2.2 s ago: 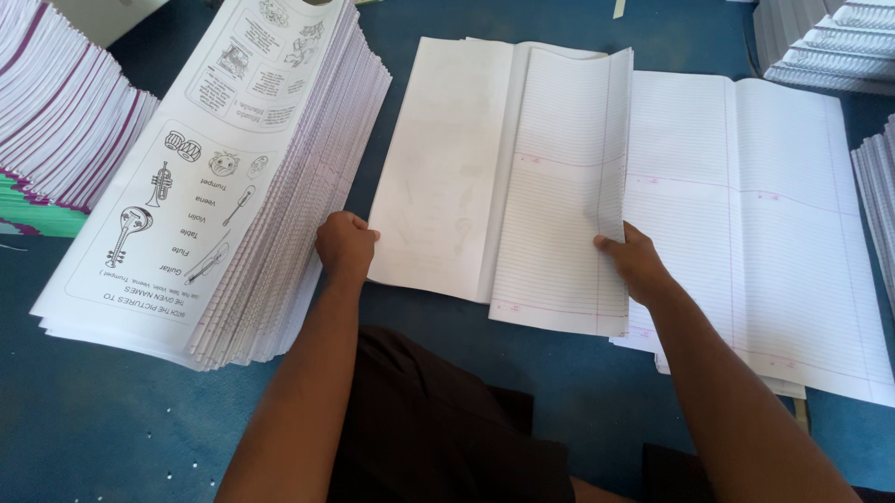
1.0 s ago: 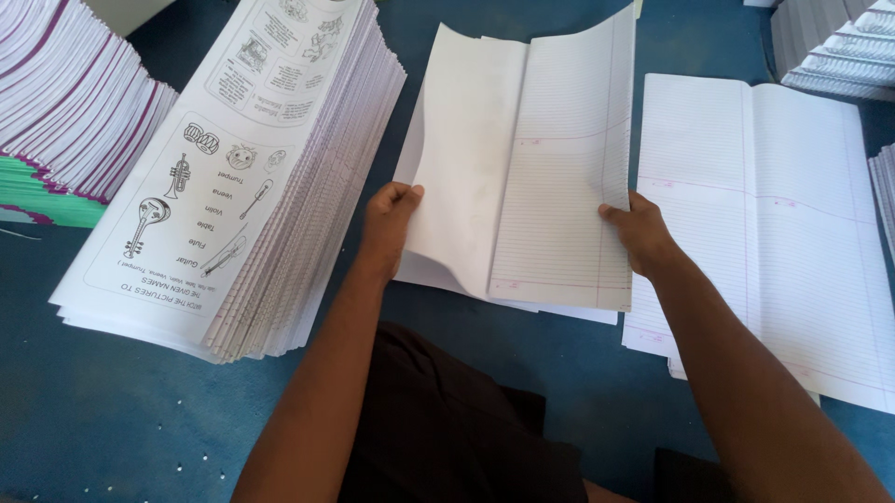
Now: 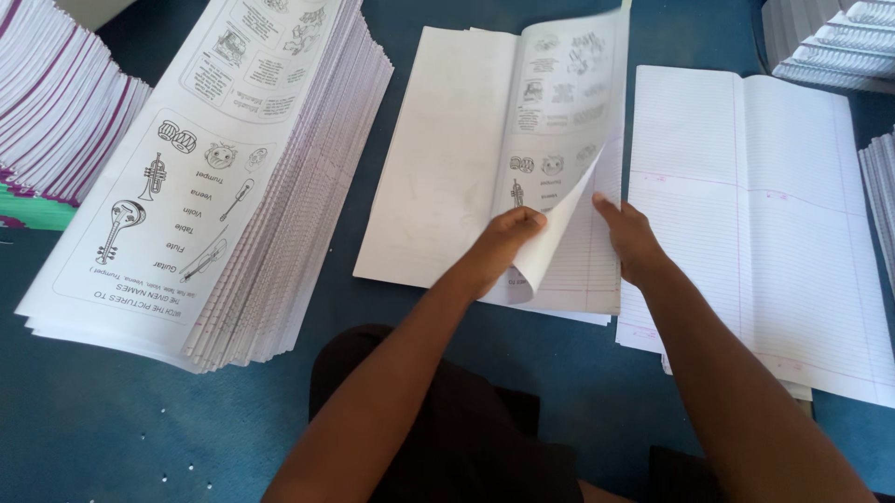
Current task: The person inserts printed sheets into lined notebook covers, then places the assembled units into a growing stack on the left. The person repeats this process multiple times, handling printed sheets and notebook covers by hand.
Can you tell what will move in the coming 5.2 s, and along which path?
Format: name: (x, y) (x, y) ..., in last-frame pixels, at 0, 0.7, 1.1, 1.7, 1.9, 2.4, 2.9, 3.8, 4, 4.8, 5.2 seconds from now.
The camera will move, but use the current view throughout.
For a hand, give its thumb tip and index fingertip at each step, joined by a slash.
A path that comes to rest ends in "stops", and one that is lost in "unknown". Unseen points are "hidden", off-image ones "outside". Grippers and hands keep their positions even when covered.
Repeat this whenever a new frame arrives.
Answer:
sheet printed with musical instruments: (557, 156) (562, 172) (567, 170) (574, 169) (577, 172) (589, 168) (661, 137) (749, 116) (751, 127) stops
left hand: (542, 218)/(549, 230) (528, 222)/(530, 218) (497, 233)/(501, 234) (522, 229)/(530, 234) (525, 235)/(532, 238) (520, 231)/(530, 236) (581, 133)/(585, 131) (641, 143)/(643, 127) (633, 163)/(628, 145) (614, 192)/(614, 187) (618, 187)/(621, 182)
right hand: (598, 197)/(594, 205) (591, 220)/(591, 218) (606, 213)/(600, 211) (622, 193)/(615, 206) (626, 192)/(611, 206) (626, 211)/(622, 194) (696, 206)/(689, 181) (786, 146)/(809, 113) (778, 162)/(799, 130) (761, 180)/(773, 147) (766, 185)/(768, 162)

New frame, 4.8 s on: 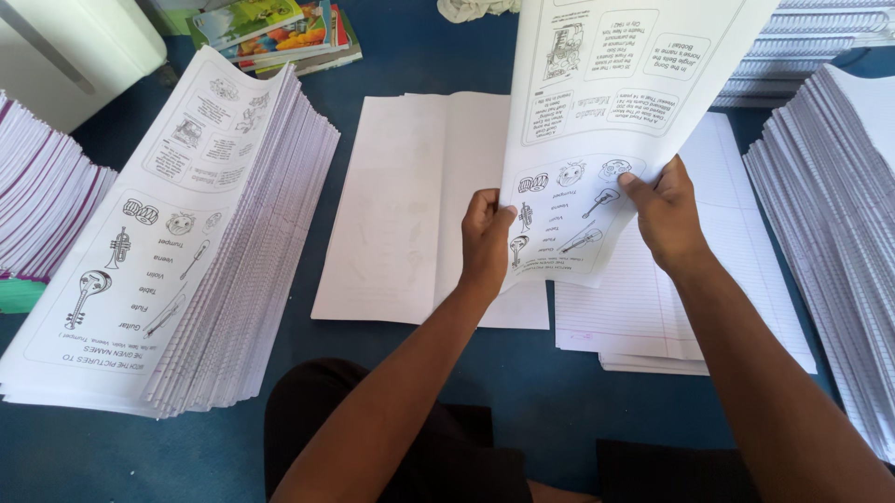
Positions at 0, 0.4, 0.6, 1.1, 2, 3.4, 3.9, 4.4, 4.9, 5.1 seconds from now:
sheet printed with musical instruments: (601, 140) (601, 135) (579, 132) (420, 135) (202, 196) (211, 194) (185, 200) stops
left hand: (511, 204)/(514, 200) (516, 200)/(521, 196) (497, 171)/(499, 168) (338, 141)/(345, 142) (84, 207)/(88, 202) (158, 200)/(120, 159) (342, 212)/(361, 201) (468, 261)/(470, 252) (503, 297)/(504, 283) (502, 295)/(501, 282)
right hand: (625, 179)/(631, 152) (630, 183)/(631, 164) (622, 180)/(620, 164) (455, 170)/(456, 161) (193, 210)/(202, 202) (265, 211)/(297, 184) (430, 229)/(451, 210) (568, 289)/(575, 275) (582, 353)/(584, 321) (587, 346)/(590, 328)

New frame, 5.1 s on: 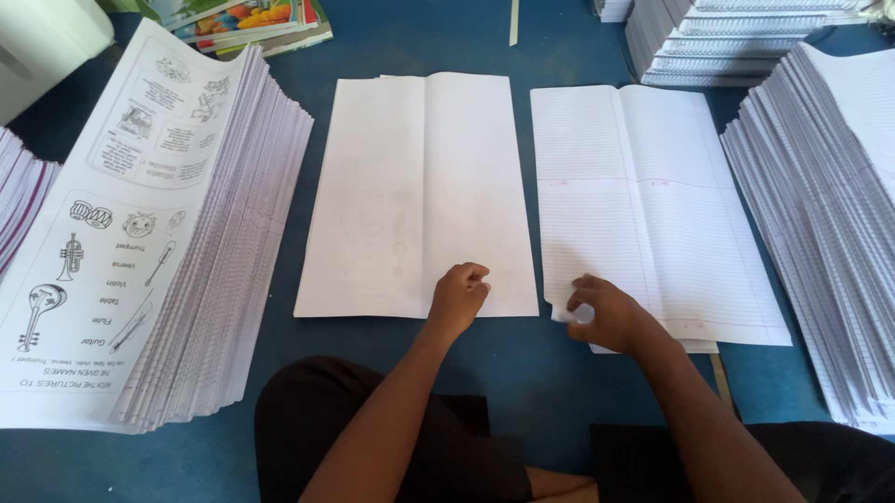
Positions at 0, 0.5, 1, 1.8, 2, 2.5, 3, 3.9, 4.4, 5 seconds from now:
lined double-page sheet: (643, 207) (644, 205) (643, 207) (640, 203) (639, 202) (638, 211) (640, 209) (639, 215) (618, 214) (596, 216)
folded bundle of lined pages: (867, 133) (867, 133) (867, 133) (867, 133) (867, 133) (867, 133) (867, 133) outside outside (765, 151)
left hand: (487, 285)/(485, 271) (486, 284)/(485, 272) (489, 285)/(487, 274) (580, 257)/(571, 280) (570, 270)/(565, 280) (570, 273)/(567, 283) (573, 273)/(571, 284) (568, 273)/(568, 288) (535, 261)/(520, 280) (526, 260)/(515, 280)
right hand: (574, 331)/(576, 312) (582, 343)/(582, 311) (594, 314)/(597, 306) (611, 307)/(623, 305) (611, 308)/(621, 302) (734, 224)/(762, 198) (862, 255)/outside outside (865, 154)/(875, 116) (734, 197)/(752, 171)

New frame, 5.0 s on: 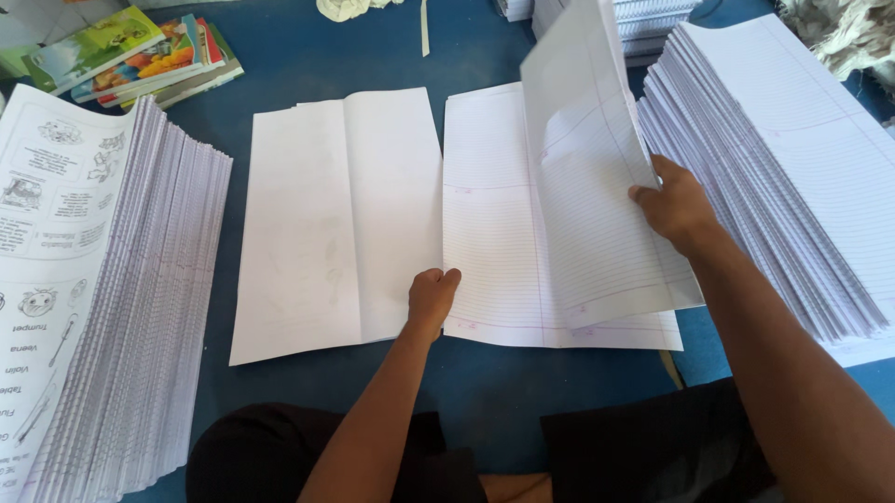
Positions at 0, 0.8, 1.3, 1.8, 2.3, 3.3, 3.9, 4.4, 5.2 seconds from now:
lined double-page sheet: (529, 217) (538, 217) (538, 217) (537, 217) (532, 213) (591, 219) (586, 221) (594, 218) (569, 213)
folded bundle of lined pages: (604, 168) (629, 216) (629, 217) (629, 213) (619, 222) hidden hidden hidden hidden
left hand: (456, 274)/(448, 296) (457, 277)/(449, 297) (458, 278)/(452, 297) (458, 279)/(451, 297) (506, 255)/(511, 262) (618, 276)/(616, 294) (533, 294)/(525, 286) (538, 291)/(539, 286) (437, 285)/(441, 285)
right hand: (635, 190)/(650, 163) (647, 243)/(665, 230) (650, 246)/(662, 231) (649, 240)/(659, 221) (643, 257)/(659, 240) (623, 249)/(636, 260) (624, 254)/(639, 263) (630, 246)/(652, 267) (611, 241)/(616, 226)

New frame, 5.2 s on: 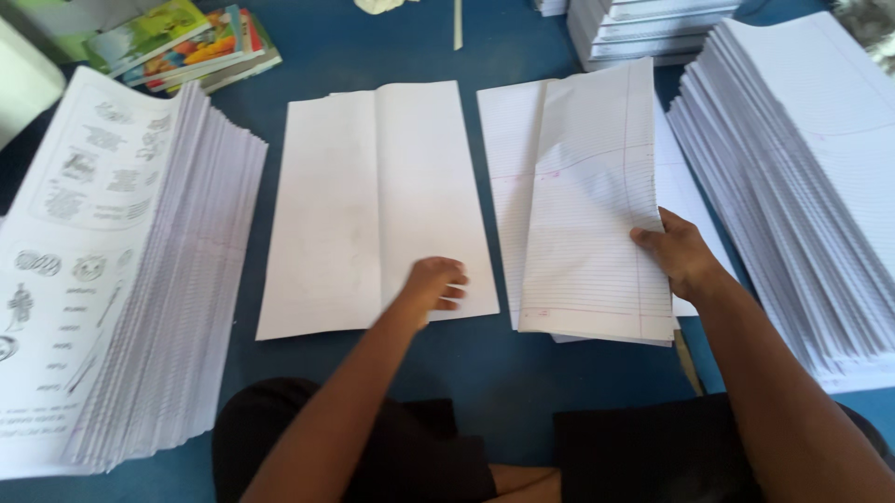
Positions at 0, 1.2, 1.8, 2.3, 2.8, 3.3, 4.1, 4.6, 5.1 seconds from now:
lined double-page sheet: (594, 203) (453, 210) (452, 208) (450, 207) (425, 192) (419, 186) (463, 247) hidden hidden
sheet printed with musical instruments: (379, 204) (361, 208) (357, 206) (351, 205) (345, 206) (336, 187) (401, 183) (417, 186) (421, 188)
left hand: (459, 269)/(462, 270) (271, 293)/(260, 290) (269, 278)/(260, 285) (268, 267)/(265, 277) (270, 257)/(277, 266) (292, 229)/(313, 232) (416, 239)/(428, 250) (358, 248)/(354, 242) (379, 248)/(393, 249)
right hand: (636, 231)/(643, 217) (486, 238)/(496, 226) (484, 239)/(494, 229) (484, 233)/(494, 221) (459, 213)/(465, 199) (452, 207)/(464, 196) (457, 179)/(458, 196) (453, 212)/(457, 210) (455, 212)/(467, 215)

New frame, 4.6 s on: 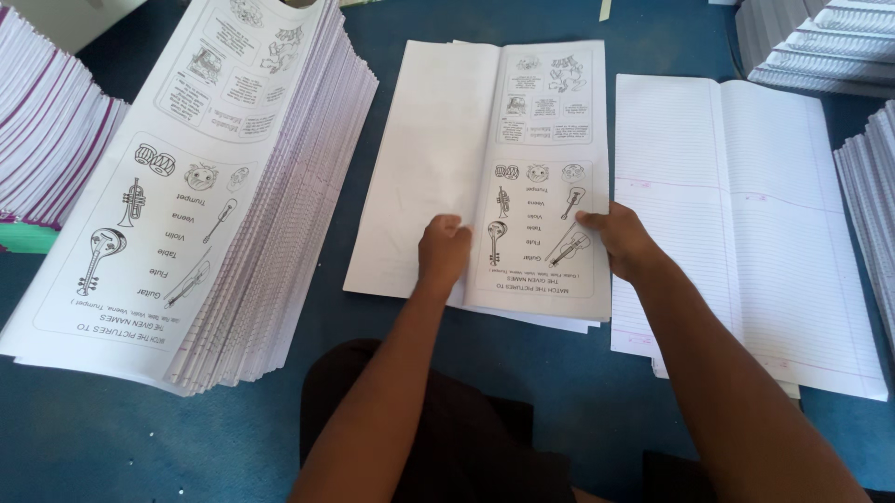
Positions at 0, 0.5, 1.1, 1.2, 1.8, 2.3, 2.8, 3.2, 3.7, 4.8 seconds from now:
sheet printed with musical instruments: (543, 175) (548, 177) (557, 186) (560, 188) (588, 136) (636, 101) (658, 101) (656, 103) (653, 109) (285, 95)
left hand: (466, 226)/(460, 218) (490, 232)/(499, 235) (503, 252)/(506, 257) (502, 259)/(505, 263) (530, 127)/(535, 120) (562, 106)/(571, 97) (547, 133)/(550, 123) (554, 143)/(561, 135) (530, 179)/(538, 168) (190, 55)/(199, 52)
right hand: (580, 212)/(578, 210) (581, 213)/(586, 218) (595, 218)/(590, 223) (599, 220)/(594, 211) (641, 196)/(630, 170) (682, 125)/(690, 85) (688, 139)/(697, 98) (687, 142)/(693, 105) (672, 187)/(671, 154) (363, 141)/(363, 112)

